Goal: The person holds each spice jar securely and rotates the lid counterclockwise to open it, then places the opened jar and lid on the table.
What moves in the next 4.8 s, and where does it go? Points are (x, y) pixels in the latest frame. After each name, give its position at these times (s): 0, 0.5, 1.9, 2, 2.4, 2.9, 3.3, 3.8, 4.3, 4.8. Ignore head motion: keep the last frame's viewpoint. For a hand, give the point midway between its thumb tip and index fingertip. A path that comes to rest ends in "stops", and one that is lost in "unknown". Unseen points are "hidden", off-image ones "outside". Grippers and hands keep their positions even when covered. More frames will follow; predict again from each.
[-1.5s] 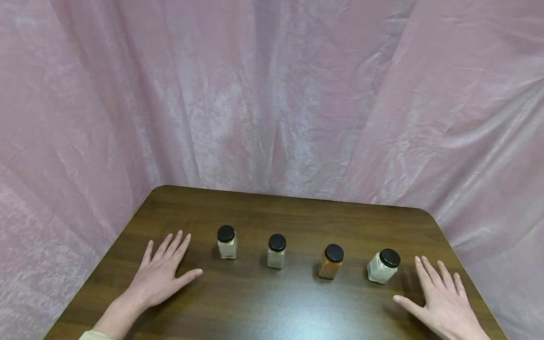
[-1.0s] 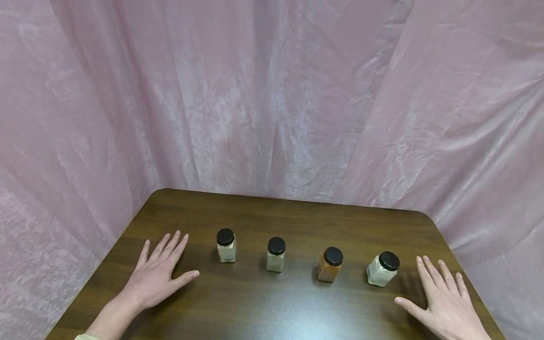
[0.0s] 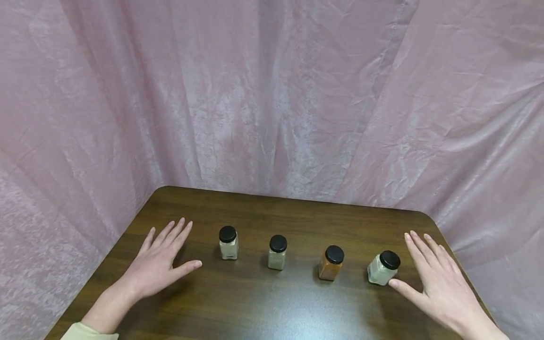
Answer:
left hand: (194, 241) (197, 235) (218, 238) (219, 238) (223, 240) (226, 240) stops
right hand: (395, 259) (359, 246) (263, 246) (255, 248) (236, 253) (228, 245) (227, 237) (227, 232) (225, 232) (223, 233)

